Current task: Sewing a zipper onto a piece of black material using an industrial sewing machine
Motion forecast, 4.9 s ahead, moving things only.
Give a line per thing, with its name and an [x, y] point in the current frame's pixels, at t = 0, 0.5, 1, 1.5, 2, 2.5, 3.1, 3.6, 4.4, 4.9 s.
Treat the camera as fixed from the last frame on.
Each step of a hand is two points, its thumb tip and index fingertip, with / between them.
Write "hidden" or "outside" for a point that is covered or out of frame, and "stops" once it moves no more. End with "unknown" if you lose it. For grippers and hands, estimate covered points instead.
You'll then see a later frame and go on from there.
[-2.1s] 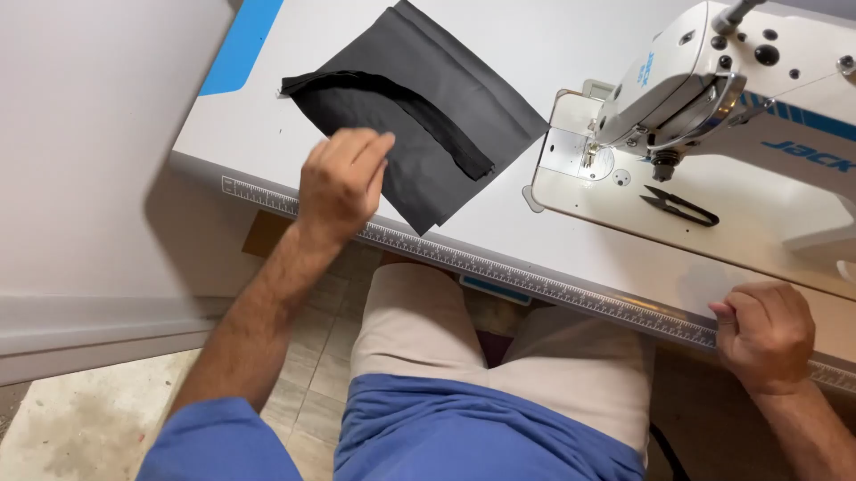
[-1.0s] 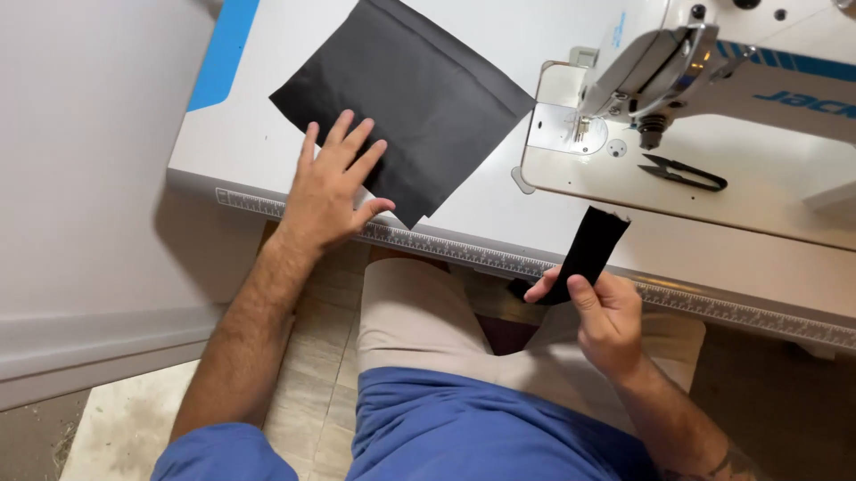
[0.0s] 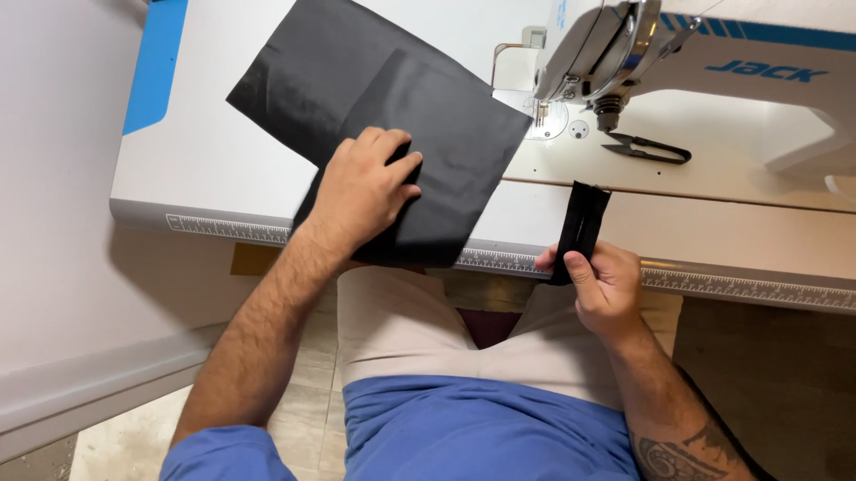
black zipper: [578, 240] [487, 242] stops
black fabric piece: [417, 167] [428, 180] [439, 187] [434, 180] stops
black fabric piece: [345, 88] [311, 73] [313, 80] stops
left hand: [415, 188]/[415, 158] [365, 123]/[328, 71] [530, 115]/[521, 102] [531, 136]/[529, 141] [509, 117]/[496, 125] [511, 124]/[507, 124] [537, 132]/[524, 141] [524, 137]/[510, 145] [493, 75]/[484, 86] [498, 33]/[503, 48]
right hand: [565, 249]/[547, 256] [508, 254]/[505, 258] [510, 251]/[504, 252] [508, 249]/[495, 238] [507, 248]/[491, 226] [507, 250]/[491, 227] [506, 249]/[492, 231] [508, 248]/[494, 236] [507, 249]/[492, 235] [499, 249]/[505, 251]

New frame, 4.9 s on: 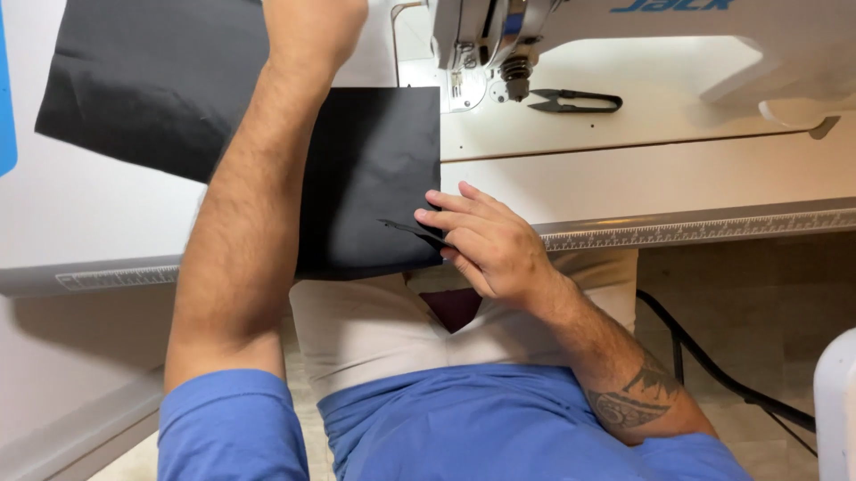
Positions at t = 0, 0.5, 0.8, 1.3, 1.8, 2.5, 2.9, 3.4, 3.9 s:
black zipper: [425, 235] [428, 232] [460, 236] [466, 259] [452, 201] [452, 184] stops
black fabric piece: [350, 183] [350, 182] [355, 192] [374, 204] [370, 200] [371, 184] stops
left hand: outside/[402, 10] [349, 24]/[355, 29] [387, 197]/[389, 187] [414, 206]/[411, 202] [417, 205]/[432, 173] [416, 193]/[434, 141] [414, 191]/[430, 129] [406, 186]/[427, 130] [405, 185]/[428, 131]
right hand: [435, 249]/[445, 247] [437, 252]/[446, 249] [456, 244]/[448, 247] [466, 247]/[494, 222] [447, 188]/[451, 187] [458, 176]/[453, 142] [457, 172]/[454, 139] [461, 167]/[452, 135] [460, 168]/[449, 133]

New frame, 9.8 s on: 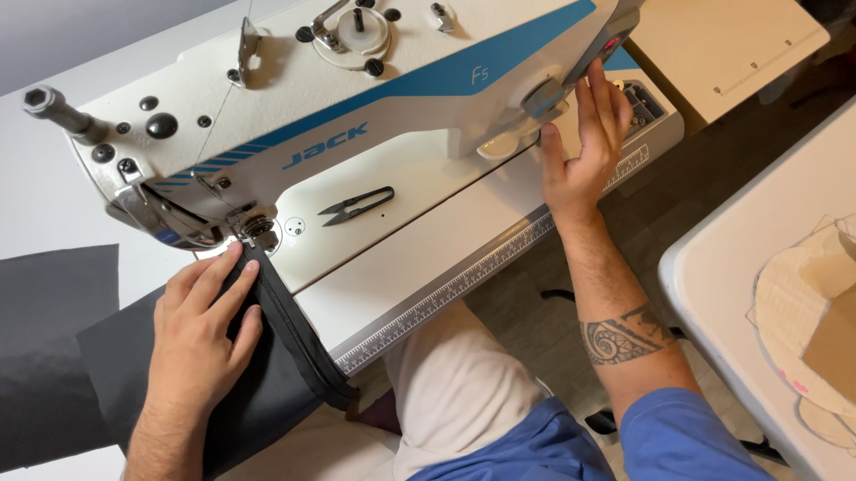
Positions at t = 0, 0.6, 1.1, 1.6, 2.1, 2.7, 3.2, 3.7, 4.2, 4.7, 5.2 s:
black zipper: [294, 330] [299, 326] [296, 324] [293, 315] [290, 317] [292, 315] [279, 319] [278, 319] [274, 310] stops
black fabric piece: [207, 365] [214, 367] [212, 364] [212, 359] [209, 359] [207, 357] [198, 360] [197, 360] [194, 350] [187, 346] [188, 346]
white sewing machine reverse lever: [500, 146] [500, 146] [500, 146] [486, 162] [482, 164] [460, 167] stops
left hand: [253, 310]/[254, 264] [257, 304]/[255, 262] [253, 303]/[250, 264] [254, 306]/[250, 266] [256, 308]/[252, 271] [251, 301]/[246, 261] [242, 312]/[238, 282] [255, 318]/[251, 285] [246, 302]/[242, 269] [252, 313]/[247, 284] [247, 314]/[248, 286]
right hand: [551, 123]/[581, 78] [548, 126]/[580, 82] [492, 199]/[498, 161] [486, 180]/[491, 167] [490, 180]/[491, 168] [481, 206]/[496, 171] [296, 314]/[275, 296] [297, 312]/[276, 297] [294, 305]/[270, 281] [289, 306]/[277, 292] [291, 313]/[273, 292]

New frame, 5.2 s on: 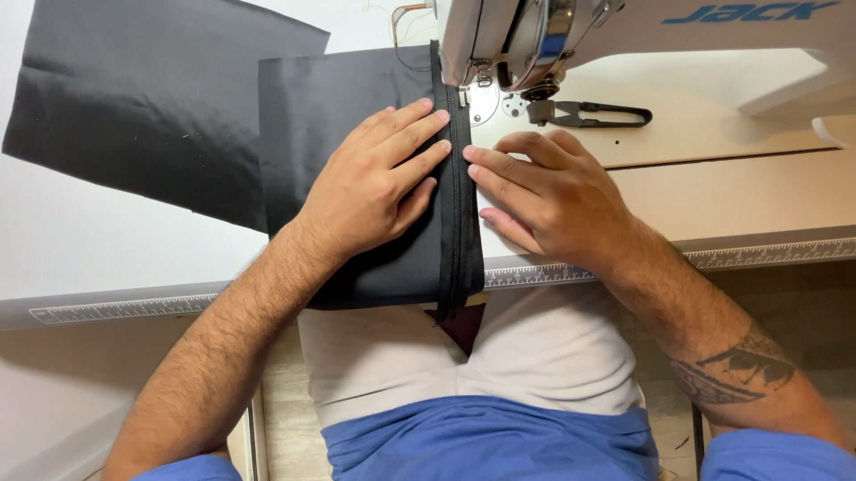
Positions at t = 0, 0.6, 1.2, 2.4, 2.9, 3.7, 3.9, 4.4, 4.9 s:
black zipper: [459, 182] [457, 166] [457, 151] [454, 131] [456, 131] [451, 100] [449, 101] [451, 98] [446, 77]
black fabric piece: [368, 179] [366, 164] [367, 150] [361, 122] [361, 119] [359, 86] [356, 87] [356, 84] [354, 67]
left hand: [430, 177]/[447, 147] [424, 152]/[444, 121] [434, 186]/[441, 130] [435, 187]/[443, 128] [436, 190]/[440, 129] [427, 153]/[431, 96] [429, 171]/[433, 130] [432, 176]/[441, 140] [427, 157]/[440, 113]
right hand: [479, 200]/[476, 168] [473, 197]/[473, 148] [478, 199]/[477, 167] [471, 210]/[474, 167] [472, 209]/[478, 167] [473, 207]/[478, 158] [473, 205]/[479, 165] [473, 210]/[477, 168] [470, 206]/[472, 149]

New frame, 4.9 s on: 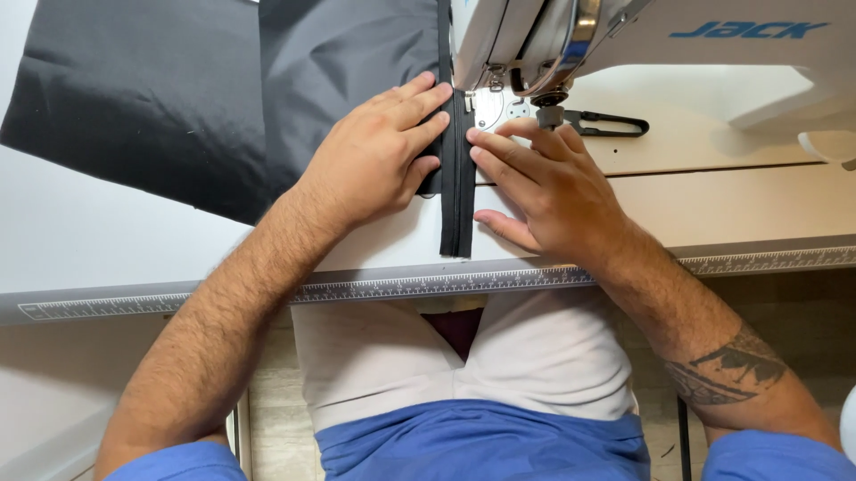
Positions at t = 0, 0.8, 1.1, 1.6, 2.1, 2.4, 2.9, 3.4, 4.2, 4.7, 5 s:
black zipper: [453, 83] [452, 71] [451, 67] [445, 37] [444, 36] [448, 34] [448, 34] [447, 35] [446, 33] [445, 30] [445, 25]
black fabric piece: [364, 69] [361, 58] [360, 56] [354, 29] [356, 28] [359, 28] [359, 27] [357, 29] [358, 27] [358, 24] [357, 19]
left hand: [432, 160]/[445, 117] [433, 159]/[449, 140] [433, 157]/[450, 140] [431, 131]/[447, 103] [441, 166]/[461, 140] [442, 167]/[465, 138] [446, 169]/[463, 146] [445, 169]/[461, 146] [443, 168]/[460, 138] [446, 171]/[460, 133] [448, 166]/[459, 126]
right hand: [473, 208]/[477, 152] [475, 221]/[479, 177] [474, 221]/[478, 175] [476, 214]/[477, 175] [578, 201]/[595, 164] [797, 182]/[819, 152] [809, 170]/[846, 139] [812, 168]/[847, 138] stops

